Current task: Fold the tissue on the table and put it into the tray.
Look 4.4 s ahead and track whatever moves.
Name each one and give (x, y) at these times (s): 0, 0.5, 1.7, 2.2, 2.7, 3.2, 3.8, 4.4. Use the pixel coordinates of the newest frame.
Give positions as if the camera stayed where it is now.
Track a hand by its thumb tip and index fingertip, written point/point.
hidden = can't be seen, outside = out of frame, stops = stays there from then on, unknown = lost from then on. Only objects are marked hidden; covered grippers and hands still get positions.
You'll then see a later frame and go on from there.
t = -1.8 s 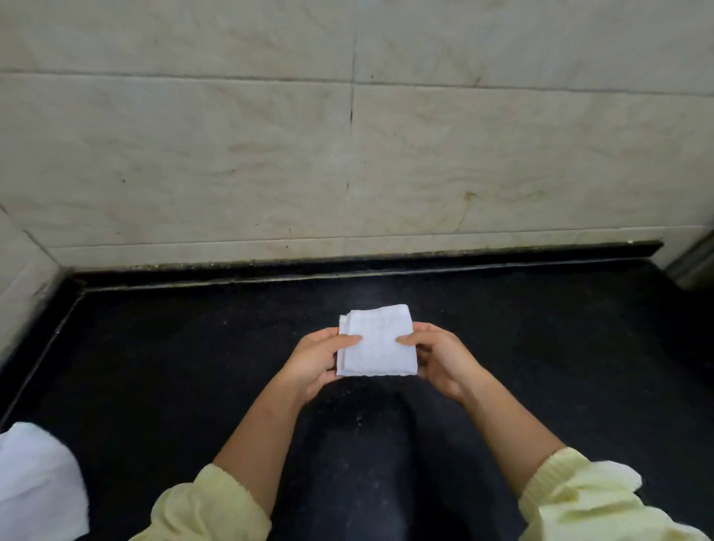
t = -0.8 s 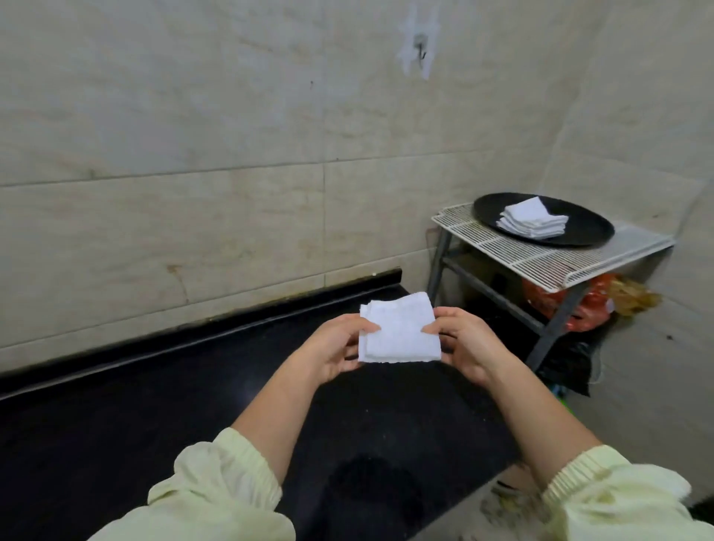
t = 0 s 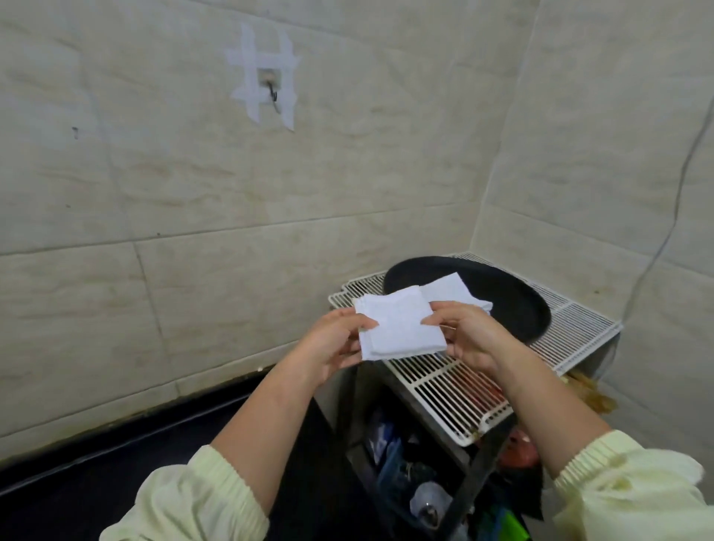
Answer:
white tissue: (399, 325) (449, 283) (443, 298) (450, 292) (450, 292) hidden hidden hidden
left hand: (375, 325)/(370, 313) (444, 280)/(436, 275) (439, 299)/(412, 287) (380, 302)/(370, 299) (122, 532)/(114, 529) unknown
right hand: (423, 326)/(415, 308) (473, 277)/(463, 269) (473, 289)/(470, 284) (415, 287)/(417, 282) (207, 485)/(207, 480) outside unknown

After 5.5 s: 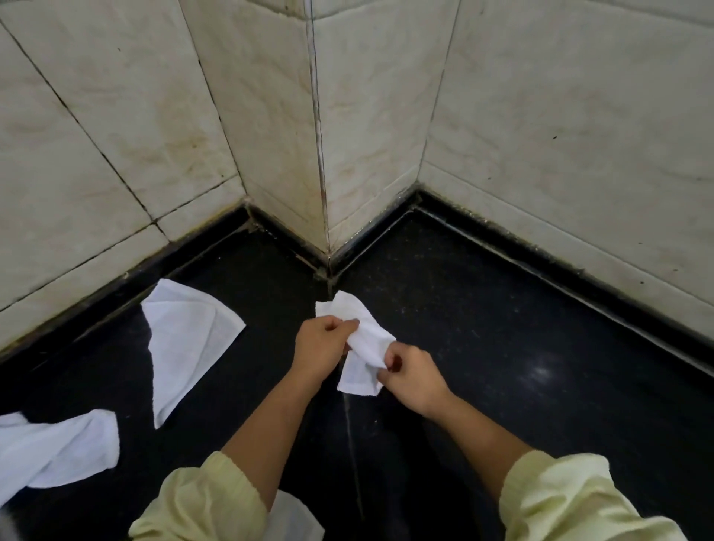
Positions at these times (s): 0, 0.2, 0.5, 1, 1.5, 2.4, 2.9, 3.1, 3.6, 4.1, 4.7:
white tissue: (360, 340) (414, 351) (484, 350) (622, 407) (630, 425) (589, 449) (577, 435) (571, 433) (576, 431) (583, 435) (584, 461)
left hand: (355, 321)/(352, 341) (393, 304)/(399, 311) (495, 298)/(495, 298) (578, 322)/(574, 322) (577, 403)/(571, 401) (555, 414)/(542, 410) (533, 377)/(521, 372) (526, 377)/(516, 375) (526, 382)/(503, 379) (523, 418)/(510, 421) (526, 447)/(508, 445)
right hand: (380, 372)/(390, 373) (436, 346)/(449, 344) (540, 377)/(541, 362) outside outside (683, 496)/(681, 516) (674, 460)/(679, 485) (663, 452)/(663, 474) (680, 466)/(683, 486) (667, 493)/(666, 510) (667, 522)/(684, 526)

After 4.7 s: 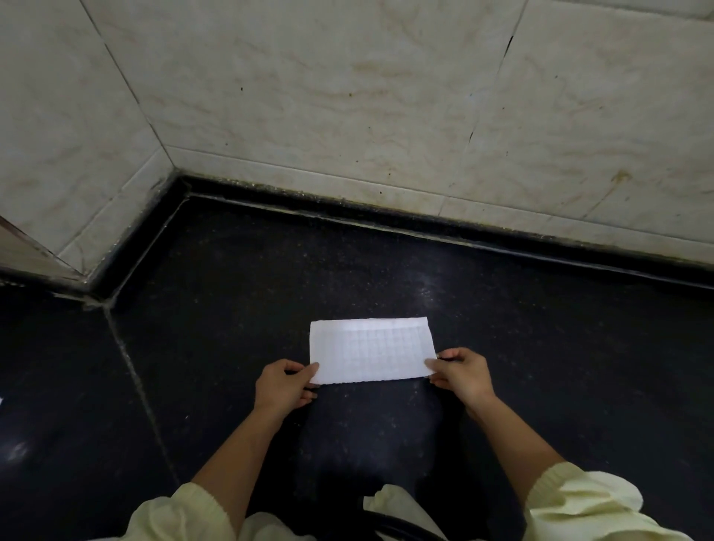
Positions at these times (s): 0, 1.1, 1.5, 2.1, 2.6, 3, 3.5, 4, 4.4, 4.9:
white tissue: (371, 350) (342, 349) (342, 352) (345, 354) (350, 330) (396, 321) (520, 335) outside outside outside
left hand: (317, 365)/(308, 370) (316, 369)/(310, 375) (303, 354)/(308, 374) (313, 363)/(308, 356) (329, 330)/(333, 344) (382, 323)/(382, 308) (514, 326)/(517, 312) outside outside outside
right hand: (427, 363)/(437, 359) (331, 357)/(328, 354) (348, 347)/(338, 347) (360, 346)/(364, 349) (350, 317)/(358, 320) (421, 325)/(424, 319) (580, 361)/(573, 342) outside outside outside

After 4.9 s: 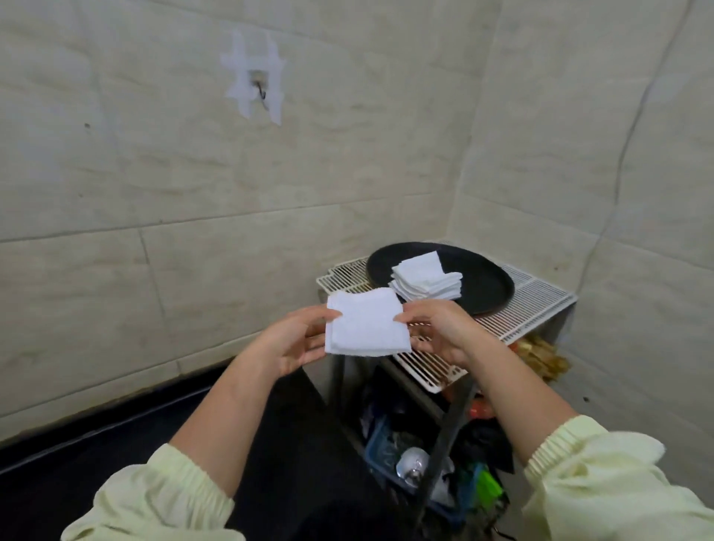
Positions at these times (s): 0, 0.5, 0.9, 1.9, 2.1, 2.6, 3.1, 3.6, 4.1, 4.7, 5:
white tissue: (367, 323) (422, 265) (418, 271) (412, 273) (412, 273) (412, 273) hidden hidden hidden hidden hidden
left hand: (339, 318)/(340, 311) (415, 258)/(416, 255) (421, 262)/(419, 261) (398, 248)/(392, 249) (368, 260)/(365, 260) (129, 491)/(117, 488) unknown
right hand: (396, 320)/(391, 311) (454, 254)/(454, 247) (452, 258)/(449, 254) (440, 236)/(439, 231) (400, 256)/(401, 254) (221, 423)/(220, 425) outside unknown

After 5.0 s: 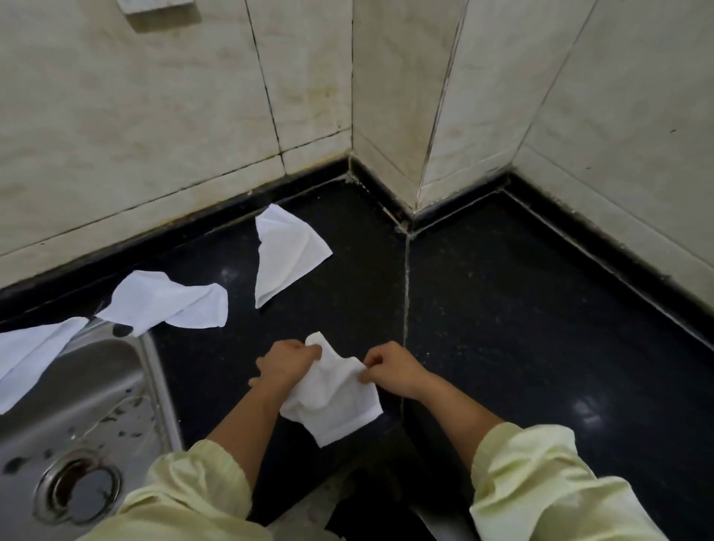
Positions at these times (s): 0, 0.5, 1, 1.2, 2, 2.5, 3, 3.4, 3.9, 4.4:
white tissue: (330, 392) (470, 305) (606, 277) (612, 289) (538, 379) (530, 371) stops
left hand: (319, 348)/(315, 363) (425, 265)/(431, 266) (544, 222)/(551, 218) (533, 257)/(547, 258) (479, 350)/(478, 357) (480, 329)/(478, 326) (482, 333)/(466, 318) (477, 351)/(460, 338) (471, 360)/(458, 343) (470, 359)/(457, 348)
right hand: (362, 375)/(364, 378) (500, 319)/(511, 315) (670, 297)/(665, 295) (674, 327)/(675, 322) (604, 407)/(606, 410) (599, 377)/(607, 383) (610, 375)/(617, 391) (590, 410)/(596, 428) (592, 424)/(607, 433) (587, 409)/(595, 412)

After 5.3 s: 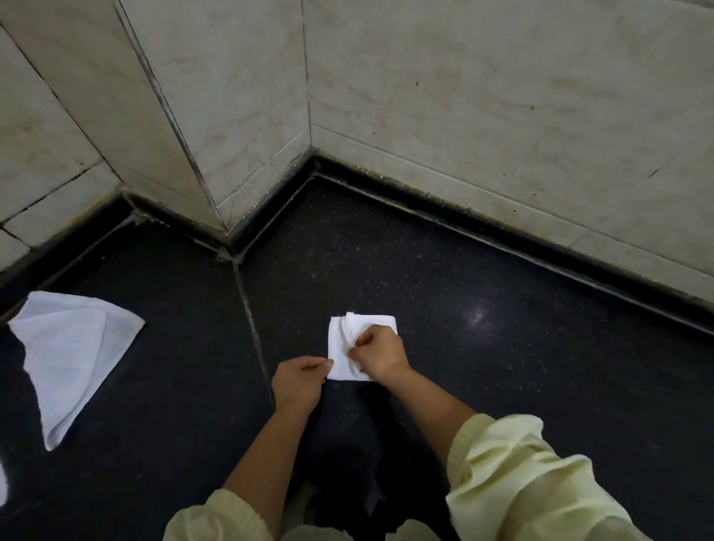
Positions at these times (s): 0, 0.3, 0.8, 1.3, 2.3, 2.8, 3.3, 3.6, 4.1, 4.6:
white tissue: (359, 345) (359, 345) (360, 349) (358, 348) (419, 340) (567, 389) outside outside outside hidden
left hand: (331, 361)/(328, 361) (328, 362)/(328, 361) (332, 348)/(321, 353) (334, 367)/(324, 353) (401, 333)/(399, 315) (540, 374)/(538, 343) outside outside outside unknown
right hand: (356, 352)/(357, 351) (341, 352)/(344, 350) (398, 340)/(397, 341) (376, 341)/(378, 337) (448, 340)/(437, 326) (607, 409)/(598, 383) outside outside unknown

